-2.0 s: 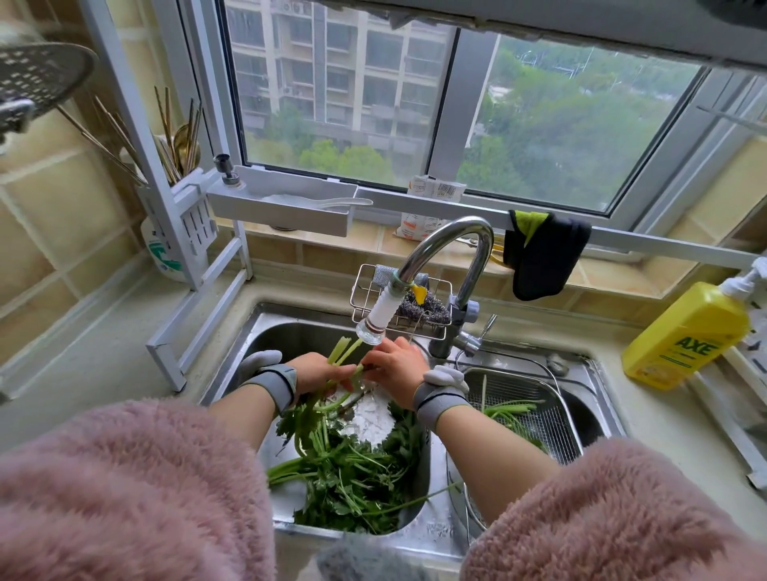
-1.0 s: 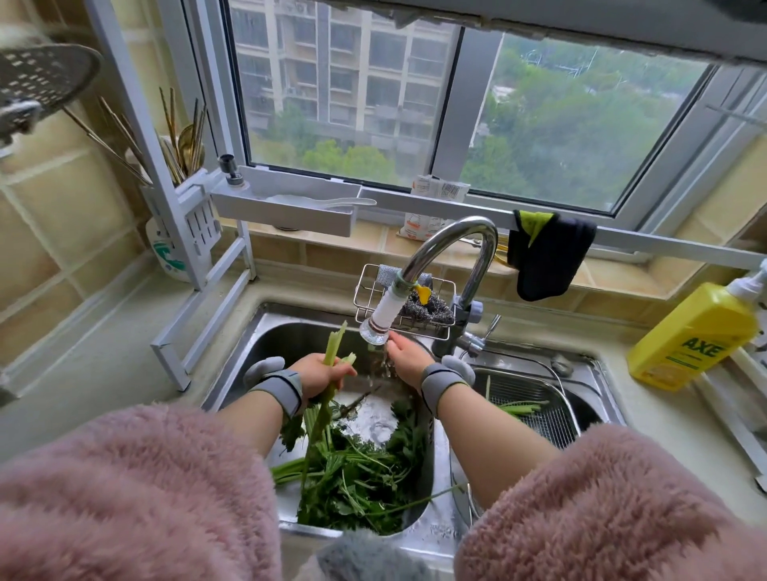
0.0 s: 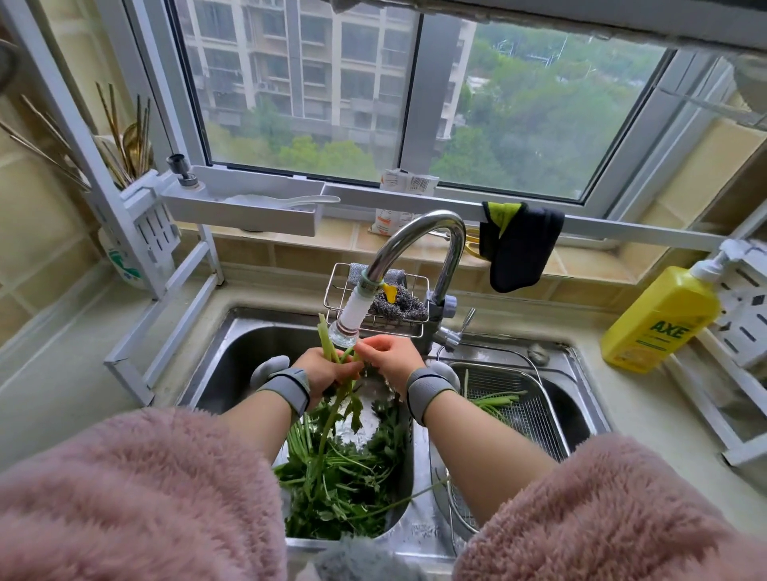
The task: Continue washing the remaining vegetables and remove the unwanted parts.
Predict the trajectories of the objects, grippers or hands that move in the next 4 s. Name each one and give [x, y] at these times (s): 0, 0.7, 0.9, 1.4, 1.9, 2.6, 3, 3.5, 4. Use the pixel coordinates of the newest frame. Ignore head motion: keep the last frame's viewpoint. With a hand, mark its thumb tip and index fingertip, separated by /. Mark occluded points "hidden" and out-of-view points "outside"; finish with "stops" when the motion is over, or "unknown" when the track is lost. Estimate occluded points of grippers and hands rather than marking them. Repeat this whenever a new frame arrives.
trimmed leafy celery bunch: [337, 386] [340, 387] [339, 389] [326, 367] [312, 347] [270, 333] [275, 363] [313, 381] [300, 383]
left hand: [362, 368]/[359, 370] [358, 363]/[360, 372] [359, 366]/[363, 371] [321, 326]/[327, 342] [290, 304]/[316, 331] [229, 278]/[256, 305] [277, 304]/[278, 329] [342, 356]/[334, 368] [316, 350]/[319, 366]
right hand: [353, 344]/[353, 348] [357, 343]/[355, 341] [355, 338]/[349, 336] [349, 351]/[344, 373] [349, 346]/[347, 359] [358, 390]/[357, 396] [351, 361]/[344, 354] [338, 350]/[331, 343] [337, 358]/[339, 372]

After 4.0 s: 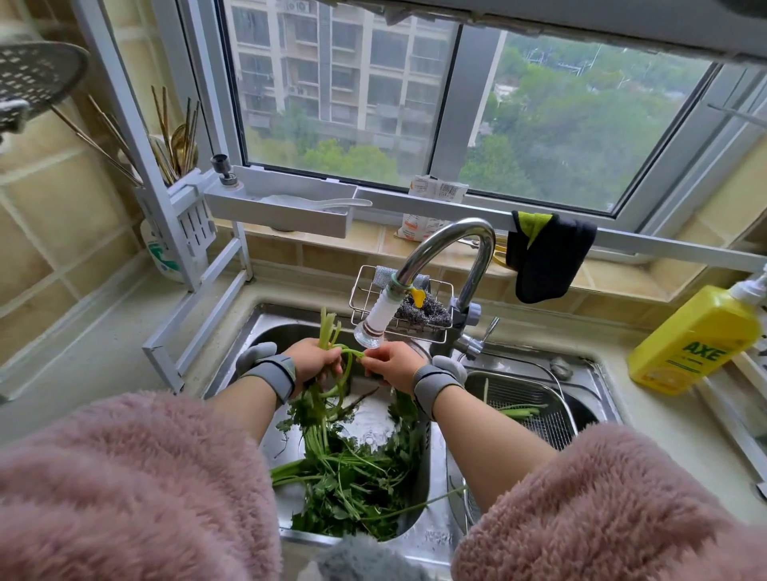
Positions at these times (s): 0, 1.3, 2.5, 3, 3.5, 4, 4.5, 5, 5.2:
trimmed leafy celery bunch: [324, 381] [342, 381] [347, 380] [357, 369] [364, 366] [374, 367] [368, 375] [391, 398] [392, 417]
left hand: [340, 350]/[343, 365] [354, 366]/[363, 366] [357, 360]/[363, 374] [358, 333]/[376, 349] [357, 317]/[382, 344] [358, 355]/[356, 359] [344, 368]/[343, 365] [349, 400]/[346, 397] [347, 415]/[343, 413]
right hand: [360, 358]/[362, 373] [361, 355]/[360, 355] [369, 374]/[361, 364] [362, 383]/[360, 352] [365, 373]/[358, 369] [371, 373]/[374, 368] [360, 366]/[359, 360] [388, 405]/[391, 402] [389, 420]/[393, 417]

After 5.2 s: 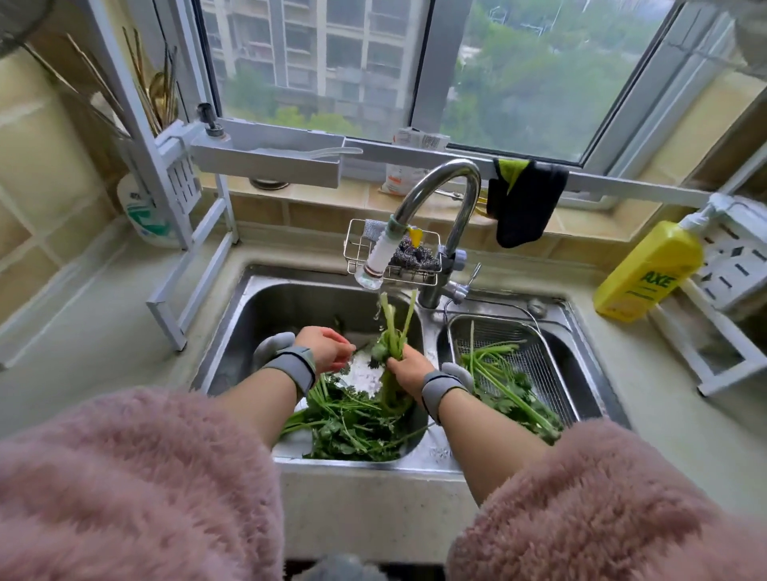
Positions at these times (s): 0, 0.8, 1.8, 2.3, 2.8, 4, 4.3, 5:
trimmed leafy celery bunch: [393, 353] [451, 340] [500, 383] [495, 402] hidden hidden hidden hidden
single thin celery stalk: [405, 436] [405, 436] [405, 436] [409, 409] [344, 348] [366, 355] [367, 354] [373, 343]
left hand: [353, 352]/[351, 349] [408, 356]/[409, 353] [438, 403]/[450, 397] [434, 375]/[434, 380] [346, 311]/[352, 309] [376, 331]/[376, 336] [367, 345]/[370, 335] [360, 290]/[360, 288]
right hand: [391, 357]/[392, 355] [442, 341]/[444, 351] [511, 357]/[521, 350] [474, 342]/[468, 356] [361, 294]/[361, 296] [369, 289]/[370, 299] [370, 288]/[369, 297] [362, 313]/[362, 322]

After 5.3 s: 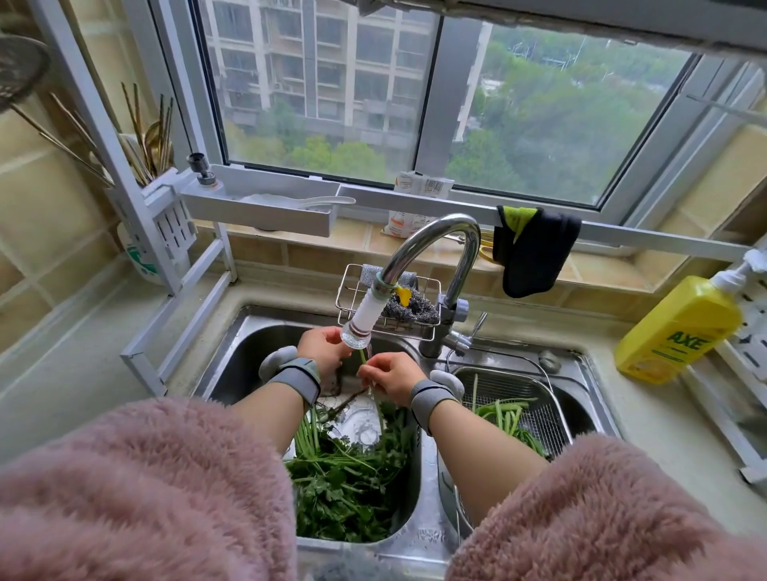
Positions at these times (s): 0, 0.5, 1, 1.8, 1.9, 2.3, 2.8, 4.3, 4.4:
single thin celery stalk: [373, 389] [370, 366] [353, 347] [318, 318] [317, 317] [314, 317] [309, 312] [477, 416] [498, 413]
left hand: [353, 347]/[356, 340] [358, 333]/[353, 330] [348, 325]/[349, 325] [292, 290]/[295, 289] [289, 289]/[292, 288] [284, 283]/[287, 283] [276, 277]/[278, 276] [379, 401]/[373, 407] [384, 404]/[379, 409]
right hand: [359, 367]/[362, 377] [363, 353]/[359, 366] [359, 360]/[356, 369] [364, 374]/[359, 375] [361, 367]/[361, 370] [358, 369]/[352, 376] [361, 363]/[357, 370] [469, 416]/[476, 430] [497, 420]/[502, 432]

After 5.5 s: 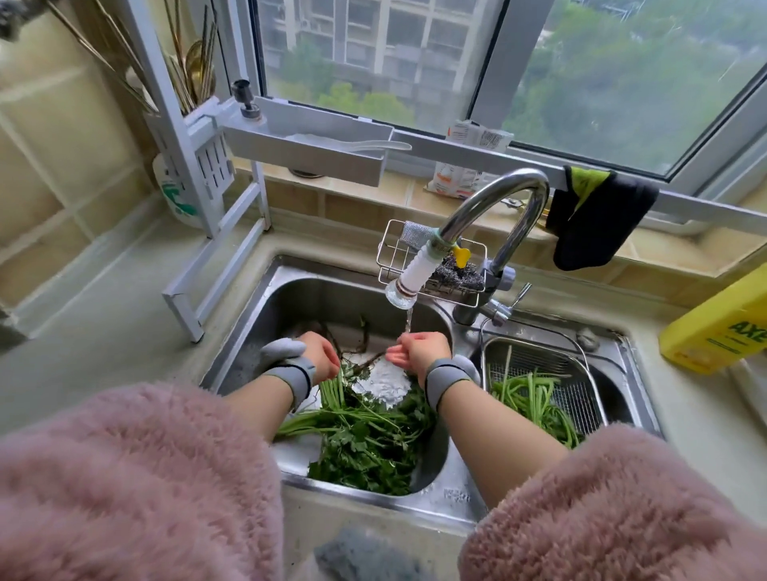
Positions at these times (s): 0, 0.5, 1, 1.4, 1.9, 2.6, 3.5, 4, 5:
leafy celery bunch with root: [354, 425] [354, 425] [354, 425] [370, 421] [369, 421] [370, 383] [334, 382] [336, 386] [334, 349]
curved chrome faucet spout: [489, 194] [489, 194] [489, 194] [489, 194] [489, 194] [489, 194] [489, 194] [489, 194] [461, 153]
right hand: [401, 346]/[394, 346] [379, 425]/[377, 433] [298, 431]/[297, 434] [267, 430]/[269, 415] [260, 420]/[268, 415] [329, 316]/[341, 318] [404, 333]/[403, 321] [404, 330]/[400, 314] [369, 220]/[385, 214]

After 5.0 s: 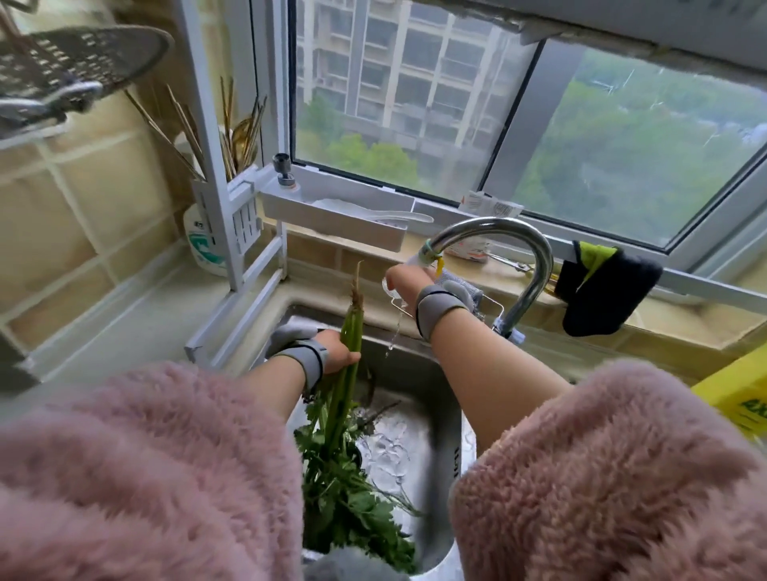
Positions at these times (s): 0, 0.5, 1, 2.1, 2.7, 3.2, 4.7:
leafy celery bunch with root: [339, 401] [338, 410] [345, 436] [370, 386] [361, 403] [353, 443] [348, 444]
curved chrome faucet spout: [479, 226] [489, 239] [498, 255] stops
wire sponge basket with scrubbers: [449, 300] [449, 300] [453, 335] [452, 315] stops
left hand: [359, 351]/[343, 351] [358, 362]/[341, 361] [369, 390]/[351, 387] [420, 325]/[414, 323] [399, 333]/[397, 330] [401, 395]/[377, 417] [376, 415]/[371, 416]
right hand: [390, 284]/[404, 277] [404, 289]/[404, 294] [418, 357]/[414, 347] [428, 339]/[428, 341] [444, 366]/[430, 352] [398, 373]/[393, 372] [412, 385]/[410, 382]

